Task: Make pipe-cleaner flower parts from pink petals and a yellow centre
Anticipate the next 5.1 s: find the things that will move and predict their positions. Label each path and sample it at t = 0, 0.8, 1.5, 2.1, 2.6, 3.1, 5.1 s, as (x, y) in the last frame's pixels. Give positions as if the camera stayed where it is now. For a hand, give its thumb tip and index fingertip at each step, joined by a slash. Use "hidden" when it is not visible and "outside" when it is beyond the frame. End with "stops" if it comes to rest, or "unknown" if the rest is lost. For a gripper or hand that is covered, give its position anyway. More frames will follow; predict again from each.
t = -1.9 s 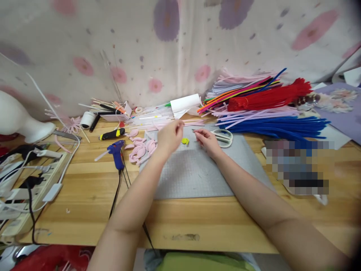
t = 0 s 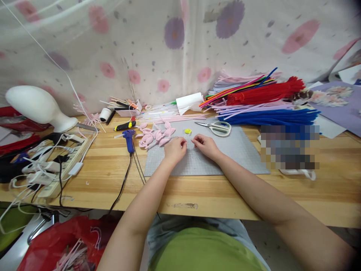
left hand: (185, 143)/(186, 143) (187, 140)/(186, 141) (183, 140)/(184, 141) (188, 140)/(190, 140) (186, 131)/(187, 131) (167, 113)/(169, 114) unknown
right hand: (192, 141)/(193, 144) (194, 140)/(193, 142) (198, 137)/(197, 137) (198, 137)/(198, 131) (203, 132)/(201, 131) (203, 132)/(203, 130) (200, 137)/(201, 136)

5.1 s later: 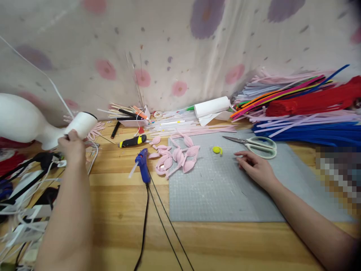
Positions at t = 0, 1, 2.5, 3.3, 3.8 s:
white thread spool: hidden (230, 160) (249, 148) (258, 152) (252, 152)
right hand: (236, 159)/(234, 156) (245, 173)/(241, 152) (262, 151)/(243, 145) (270, 150)/(252, 146) (264, 152)/(249, 147)

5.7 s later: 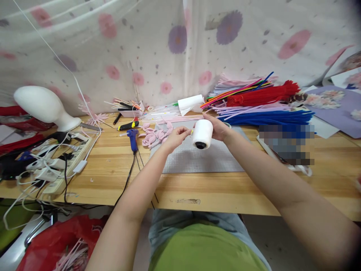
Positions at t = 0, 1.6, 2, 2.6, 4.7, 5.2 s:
white thread spool: (202, 134) (209, 113) (222, 125) (200, 126) (210, 128) (210, 128)
white-handled scissors: (226, 126) (226, 126) (226, 126) (226, 126) (225, 131) (231, 116)
left hand: (194, 130)/(191, 134) (138, 117)/(138, 119) unknown
right hand: (202, 112)/(196, 123) (218, 100)/(215, 104) (222, 105)/(214, 113) (200, 115)/(197, 115) (224, 133)/(227, 134) (239, 113)/(219, 129)

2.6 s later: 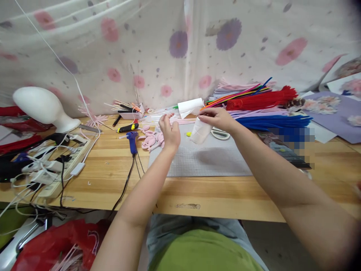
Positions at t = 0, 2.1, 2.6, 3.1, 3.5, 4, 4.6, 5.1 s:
white thread spool: (201, 129) (211, 132) stops
white-handled scissors: (218, 133) (224, 134) (231, 120) (205, 143) (207, 145) (206, 140) (214, 132) (227, 117)
length of white thread: hidden hidden (182, 150) (180, 152) (181, 152) (184, 151) (194, 150) (195, 150)
right hand: (200, 118)/(198, 118) (224, 137)/(227, 138) (239, 118)/(219, 133) (206, 137)/(204, 152) (206, 139)/(206, 154) (209, 131)/(205, 150) (221, 116)/(210, 140) (226, 114)/(222, 126)

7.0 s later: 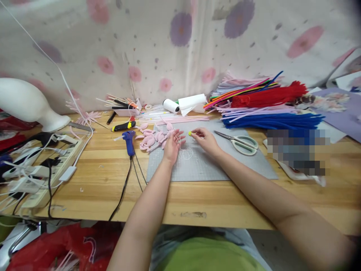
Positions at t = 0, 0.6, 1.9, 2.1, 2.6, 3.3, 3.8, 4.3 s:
length of white thread: (185, 151) (189, 150) (196, 138) (199, 138) (196, 145) (197, 145) stops
left hand: (173, 132)/(179, 130) (183, 138)/(189, 135) (196, 137)/(198, 136) (202, 138)/(203, 141) (199, 148)/(199, 151) (196, 154)/(196, 156) (196, 156)/(194, 158) (195, 155)/(192, 158)
right hand: (191, 134)/(191, 133) (189, 144)/(191, 145) (197, 137)/(200, 136) (198, 134)/(202, 133) (200, 133)/(197, 136) (200, 132)/(202, 133) (202, 142)/(204, 142) (204, 140)/(207, 140)

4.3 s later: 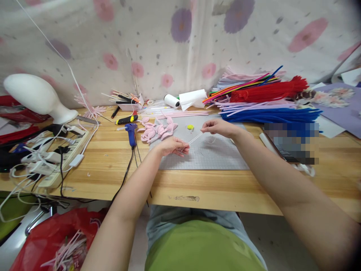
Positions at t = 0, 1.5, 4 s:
white-handled scissors: (241, 128) (241, 128) (232, 136)
length of white thread: (195, 139) (194, 134) (185, 147)
left hand: (191, 146)/(189, 149) (174, 140)/(173, 140) (186, 132)/(184, 135)
right hand: (200, 132)/(204, 132) (216, 127)/(218, 131) (227, 137)/(229, 136)

